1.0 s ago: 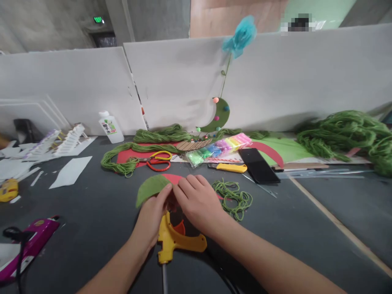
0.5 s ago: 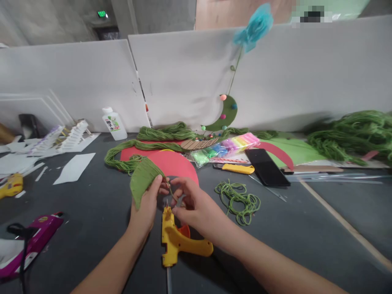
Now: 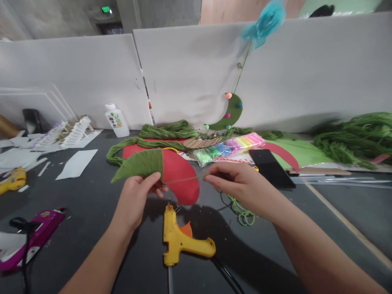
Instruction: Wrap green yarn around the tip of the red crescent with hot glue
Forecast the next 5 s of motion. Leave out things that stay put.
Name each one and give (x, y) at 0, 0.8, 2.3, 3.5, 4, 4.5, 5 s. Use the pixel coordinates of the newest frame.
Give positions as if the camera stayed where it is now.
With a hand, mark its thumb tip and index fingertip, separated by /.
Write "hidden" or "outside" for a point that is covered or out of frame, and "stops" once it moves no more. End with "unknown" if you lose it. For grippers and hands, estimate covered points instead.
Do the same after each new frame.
red crescent partly wrapped in green yarn: (163, 165) (190, 186) (157, 160) (164, 162) stops
yellow hot glue gun: (178, 239) (178, 239) (205, 193) (198, 185) stops
loose green yarn strand: (240, 207) (250, 200) stops
left hand: (161, 172)/(164, 182) (190, 201)/(190, 206) (158, 170)/(154, 174) (162, 171)/(161, 177) stops
right hand: (206, 177)/(206, 186) (193, 192)/(203, 195) (199, 208)/(192, 201) (183, 191)/(177, 191) (183, 190)/(179, 196) (182, 191)/(177, 197) (183, 191)/(181, 200)

